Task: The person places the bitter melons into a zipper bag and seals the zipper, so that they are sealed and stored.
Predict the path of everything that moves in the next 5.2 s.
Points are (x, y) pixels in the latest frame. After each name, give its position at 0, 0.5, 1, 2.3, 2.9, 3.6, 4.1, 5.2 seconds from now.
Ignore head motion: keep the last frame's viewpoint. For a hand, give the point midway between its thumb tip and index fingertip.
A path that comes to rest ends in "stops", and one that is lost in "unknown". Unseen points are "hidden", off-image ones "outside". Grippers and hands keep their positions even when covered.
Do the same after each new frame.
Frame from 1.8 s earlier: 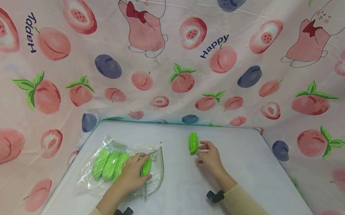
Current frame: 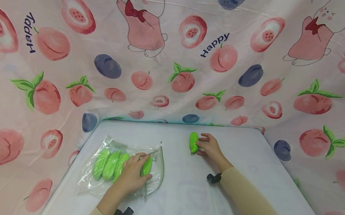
green bitter melon: (194, 143) (192, 143) (193, 143) (190, 148) (187, 152) (182, 156) (178, 160) (168, 168)
right hand: (200, 138) (197, 139) (196, 140) (193, 145) (190, 148) (185, 152) (181, 155) (171, 163)

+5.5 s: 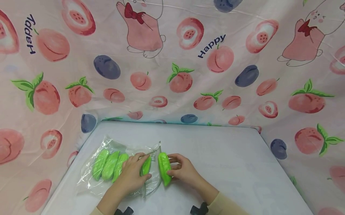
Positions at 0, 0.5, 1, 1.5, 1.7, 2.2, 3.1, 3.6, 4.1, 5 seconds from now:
green bitter melon: (164, 169) (161, 170) (158, 169) (157, 169) (156, 169) (155, 169) (153, 169) (150, 168) stops
right hand: (168, 164) (164, 164) (161, 164) (160, 164) (159, 164) (158, 165) (159, 165) (159, 166) (157, 166) (156, 167)

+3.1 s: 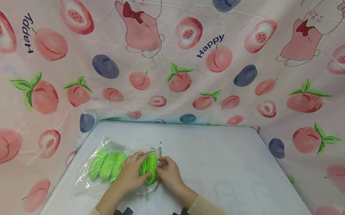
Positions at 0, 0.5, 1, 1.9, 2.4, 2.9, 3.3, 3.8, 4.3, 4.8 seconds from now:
right hand: (158, 164) (158, 165) (156, 166) (155, 167) (159, 170) (161, 174) (161, 178) (160, 182) (156, 187) (156, 186)

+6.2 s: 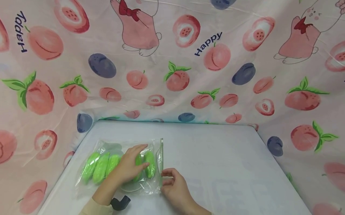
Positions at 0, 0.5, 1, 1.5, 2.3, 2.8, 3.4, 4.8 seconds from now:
clear plastic zipper bag: (121, 168) (122, 168) (122, 168) (122, 167) (124, 167) (126, 168) (127, 171) (128, 174)
left hand: (150, 153) (153, 145) (156, 139) (157, 136) (160, 135) (162, 136) (161, 136) (159, 134)
right hand: (163, 181) (165, 180) (166, 179) (165, 177) (168, 177) (170, 178) (173, 179) (176, 180)

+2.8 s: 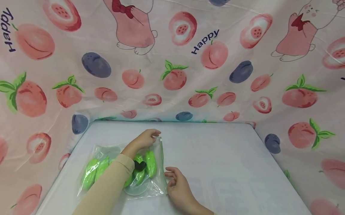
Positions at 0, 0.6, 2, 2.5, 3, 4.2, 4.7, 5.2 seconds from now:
green bitter melon: (151, 164) (152, 165) (151, 167) (152, 166) (153, 167) (158, 173) (160, 175) (162, 177)
clear plastic zipper bag: (123, 170) (125, 172) (126, 175) (127, 176) (128, 177) (133, 179) (137, 181) (138, 182)
left hand: (159, 136) (159, 136) (156, 134) (156, 132) (160, 134) (169, 138) (173, 140) (175, 142)
right hand: (168, 178) (171, 179) (174, 180) (176, 180) (175, 174) (175, 151) (175, 145) (175, 144)

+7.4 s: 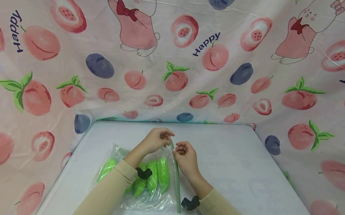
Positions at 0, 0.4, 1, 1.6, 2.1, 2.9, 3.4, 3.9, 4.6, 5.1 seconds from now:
green bitter melon: (163, 174) (164, 173) (164, 172) (165, 170) (165, 169) (166, 166) (166, 166) (166, 164) (167, 162) (167, 161)
clear plastic zipper bag: (139, 180) (139, 178) (140, 177) (141, 176) (143, 175) (144, 173) (144, 172) (145, 172) stops
left hand: (174, 139) (173, 138) (171, 137) (170, 136) (169, 135) (167, 133) (167, 132) (166, 131) (166, 130) (164, 128)
right hand: (176, 148) (175, 148) (176, 149) (176, 149) (176, 150) (178, 152) (178, 153) (180, 154) (182, 156) (183, 157)

